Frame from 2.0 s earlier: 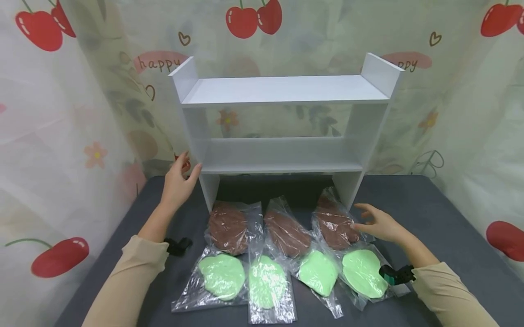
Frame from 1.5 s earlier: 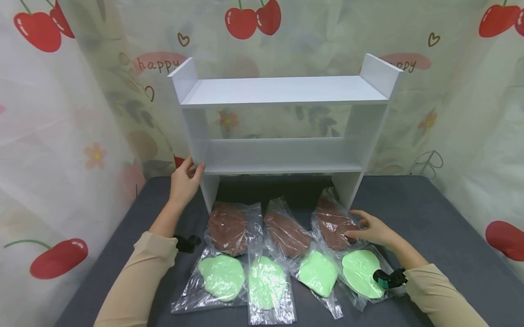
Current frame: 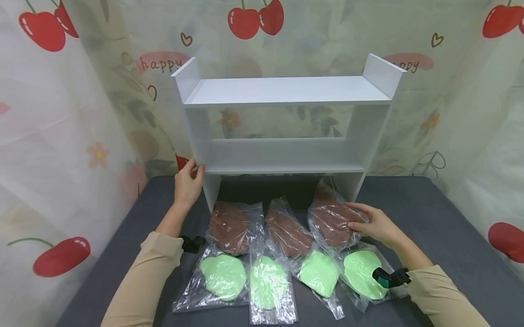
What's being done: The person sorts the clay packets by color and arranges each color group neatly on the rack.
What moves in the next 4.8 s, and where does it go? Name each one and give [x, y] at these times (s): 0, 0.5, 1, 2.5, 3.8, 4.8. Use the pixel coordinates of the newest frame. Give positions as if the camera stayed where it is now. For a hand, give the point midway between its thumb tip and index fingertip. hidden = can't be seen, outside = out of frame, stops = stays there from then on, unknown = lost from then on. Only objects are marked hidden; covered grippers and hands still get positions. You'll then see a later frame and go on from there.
bagged brown clay: [333, 219] [326, 215] [313, 218] [289, 204] [277, 165] [244, 99]
right hand: [344, 212] [339, 208] [328, 212] [312, 195] [305, 155] [266, 91]

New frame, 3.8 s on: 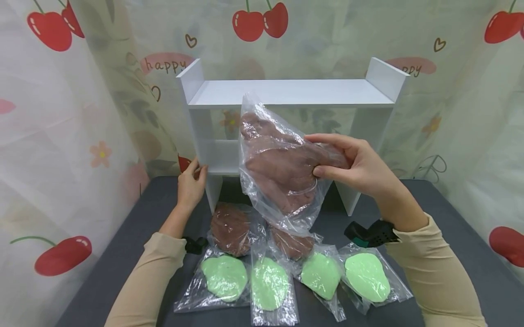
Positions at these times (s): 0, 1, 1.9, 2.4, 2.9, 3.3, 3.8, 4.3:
bagged brown clay: [281, 166] [249, 101] [226, 95] [231, 88] [224, 90] stops
right hand: [308, 156] [270, 93] [248, 84] [253, 76] [246, 86] [258, 92] [276, 135] [295, 183]

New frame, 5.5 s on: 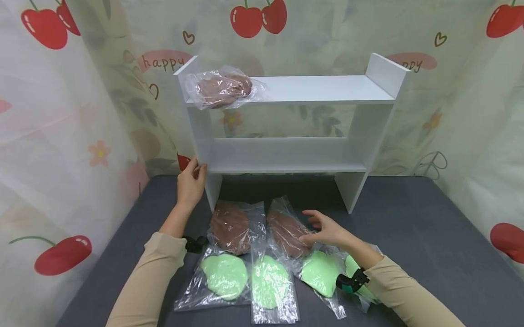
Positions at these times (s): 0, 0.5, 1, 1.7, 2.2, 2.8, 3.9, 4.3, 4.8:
bagged brown clay: [290, 233] [290, 233] [290, 233] [291, 233] [293, 231] [296, 227] [286, 227] [290, 213] [297, 193]
right hand: [300, 221] [297, 227] [296, 227] [298, 222] [302, 218] [305, 212] [300, 214] [307, 203] [318, 185]

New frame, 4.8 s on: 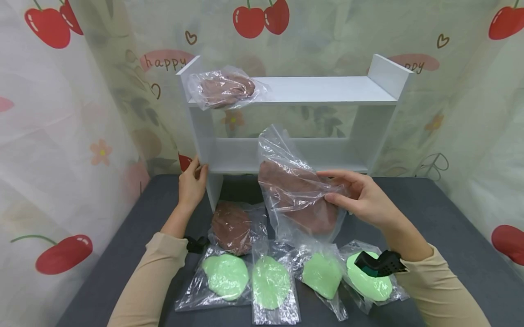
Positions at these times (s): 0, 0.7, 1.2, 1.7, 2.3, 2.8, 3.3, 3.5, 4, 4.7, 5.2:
bagged brown clay: [299, 194] [306, 156] [305, 128] [309, 96] [304, 73] [291, 82] [284, 85] stops
right hand: [319, 186] [330, 150] [330, 125] [331, 92] [320, 67] [303, 71] [298, 78] [298, 79] [310, 83] [302, 151] [280, 198]

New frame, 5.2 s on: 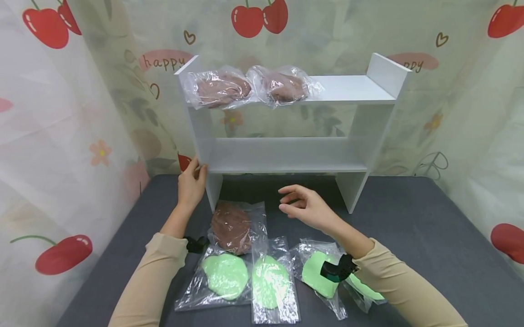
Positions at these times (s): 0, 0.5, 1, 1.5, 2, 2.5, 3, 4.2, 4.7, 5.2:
bagged brown clay: [232, 228] [232, 228] [232, 228] [232, 228] [231, 227] [233, 227] [235, 227] [254, 217] [257, 212] [264, 202]
right hand: [279, 198] [267, 219] [258, 226] [251, 230] [249, 228] [254, 230] [258, 226] [278, 213] [284, 207] [297, 199]

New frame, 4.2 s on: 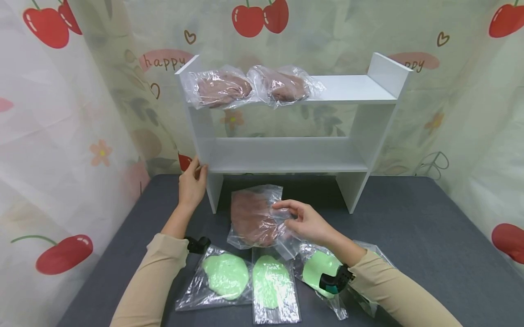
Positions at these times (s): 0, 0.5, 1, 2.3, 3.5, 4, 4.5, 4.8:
bagged brown clay: [255, 217] [258, 212] [265, 202] [303, 110] [339, 79] [337, 85] stops
right hand: [279, 213] [285, 207] [298, 199] [353, 121] [364, 77] [365, 83] [384, 96] [370, 128]

